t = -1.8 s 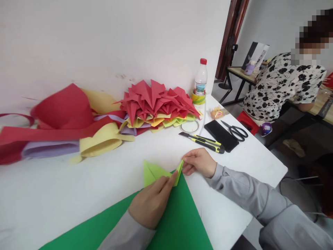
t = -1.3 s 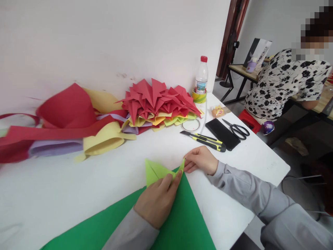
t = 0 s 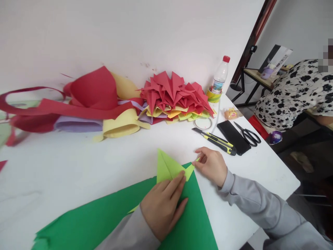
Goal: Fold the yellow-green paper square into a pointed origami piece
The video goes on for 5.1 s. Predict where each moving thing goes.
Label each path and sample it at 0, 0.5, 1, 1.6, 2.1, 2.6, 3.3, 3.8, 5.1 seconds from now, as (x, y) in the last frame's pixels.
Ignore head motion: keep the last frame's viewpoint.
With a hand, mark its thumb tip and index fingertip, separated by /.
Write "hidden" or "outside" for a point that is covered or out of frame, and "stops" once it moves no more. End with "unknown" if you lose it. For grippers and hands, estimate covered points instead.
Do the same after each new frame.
left hand: (183, 196)/(186, 178) (180, 196)/(182, 176) (180, 196)/(182, 177) (179, 196)/(185, 178) (177, 194)/(187, 181) (178, 195)/(188, 179) (181, 190)/(189, 177) (172, 183)/(184, 175) (177, 181)/(180, 188)
right hand: (194, 163)/(193, 153) (191, 173)/(183, 173) (191, 173)/(184, 176) (189, 168)/(189, 167) (192, 169)/(187, 166) (192, 169)/(186, 167) (189, 169)/(188, 167) (192, 176)/(189, 170) (186, 182)/(185, 184)

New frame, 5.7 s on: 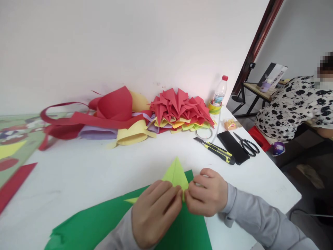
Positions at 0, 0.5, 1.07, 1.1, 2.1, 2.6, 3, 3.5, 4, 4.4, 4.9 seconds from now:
yellow-green origami paper: (175, 179) (169, 177) (165, 172) (164, 171) (166, 177) (180, 164) (172, 171) (168, 170) (179, 173) (182, 171) (176, 183)
left hand: (177, 195)/(180, 200) (174, 197)/(178, 198) (167, 188)/(172, 191) (166, 188)/(171, 191) (173, 205)/(177, 199) (188, 198)/(190, 198) (182, 180)/(177, 176) (179, 178)/(172, 179) (189, 185)/(182, 186) (178, 176)/(172, 179) (161, 196)/(164, 198)
right hand: (186, 194)/(189, 198) (192, 193)/(187, 186) (201, 168)/(198, 164) (202, 166)/(200, 159) (190, 173)/(190, 184) (189, 174)/(194, 179) (192, 168)/(188, 186) (191, 171)/(193, 182) (186, 186)/(193, 188) (187, 184)/(196, 185) (185, 195)/(196, 191)

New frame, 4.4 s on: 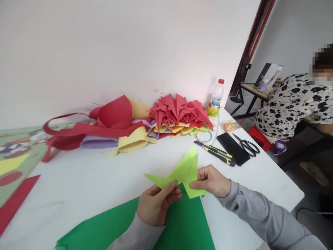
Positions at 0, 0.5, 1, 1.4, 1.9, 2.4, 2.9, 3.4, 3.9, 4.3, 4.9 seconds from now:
yellow-green origami paper: (183, 175) (178, 187) (180, 185) (180, 184) (179, 185) (179, 188) (179, 187) (178, 187) stops
left hand: (179, 181)/(174, 183) (164, 201)/(167, 203) (178, 205)/(189, 197) (181, 205)/(190, 199) (178, 207)/(191, 202) (176, 209)/(191, 203) (175, 209)/(191, 204) (178, 210)/(192, 204) (180, 208)/(193, 203) (170, 206)/(182, 200) (177, 210)/(184, 201)
right hand: (188, 188)/(198, 189) (188, 200)/(198, 194) (197, 192)/(204, 190) (202, 186)/(209, 191) (200, 186)/(208, 188) (200, 186)/(208, 186) (199, 182)/(211, 185) (195, 188)/(206, 190) (188, 193)/(201, 184) (191, 195)/(202, 185) (184, 196)/(188, 197)

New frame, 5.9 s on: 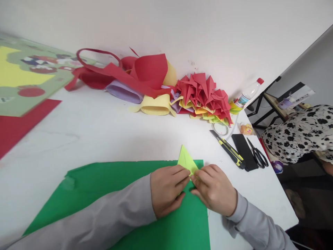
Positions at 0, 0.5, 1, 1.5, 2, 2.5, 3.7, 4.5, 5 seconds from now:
yellow-green origami paper: (186, 164) (187, 165) (187, 166) (189, 165) (188, 167) (185, 165) (185, 161) (194, 176) (176, 165)
left hand: (183, 192)/(192, 182) (180, 196)/(192, 183) (185, 208)/(195, 184) (182, 203)/(196, 181) (166, 194)/(179, 189) (173, 188)/(179, 187) (173, 189)/(188, 178) (179, 188)/(185, 178) (177, 178)/(178, 167)
right hand: (188, 192)/(191, 181) (195, 212)/(195, 179) (200, 202)/(201, 177) (214, 177)/(214, 166) (195, 185)/(199, 174) (190, 177)/(196, 184) (194, 171)/(190, 162) (206, 179)/(198, 168) (192, 179)/(186, 173)

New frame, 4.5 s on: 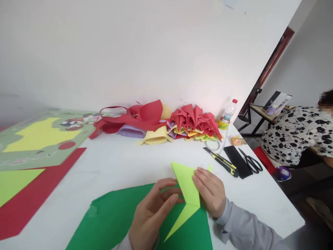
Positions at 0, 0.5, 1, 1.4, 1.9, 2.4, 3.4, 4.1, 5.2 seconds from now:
yellow-green origami paper: (188, 185) (175, 182) (178, 185) (179, 195) (179, 196) (180, 196) (179, 196) (178, 194) (180, 207)
left hand: (175, 195)/(181, 189) (177, 194)/(178, 186) (167, 192)/(171, 194) (164, 202)/(174, 204) (169, 208)/(174, 202) (171, 206)/(179, 196) (161, 204)/(171, 201) (168, 206)/(173, 201) (163, 219)/(178, 207)
right hand: (198, 187)/(190, 178) (189, 191)/(184, 188) (187, 196)/(188, 190) (190, 197)/(184, 195) (188, 204)/(184, 198) (186, 202)/(188, 196) (191, 202)/(185, 197) (190, 195)/(185, 194) (188, 220)/(183, 215)

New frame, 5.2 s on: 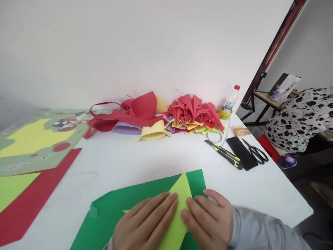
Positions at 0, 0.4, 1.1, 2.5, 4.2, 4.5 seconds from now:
yellow-green origami paper: (180, 207) (158, 186) (155, 203) (187, 203) (182, 202) (184, 199)
left hand: (163, 220)/(179, 206) (162, 186)/(160, 184) (177, 203)/(176, 205) (189, 210)/(188, 211) (170, 180)/(166, 186) (165, 177)/(161, 180)
right hand: (189, 221)/(184, 216) (190, 193)/(189, 183) (186, 202)/(180, 206) (185, 193)/(192, 198) (186, 205)/(190, 205) (188, 203)/(188, 202)

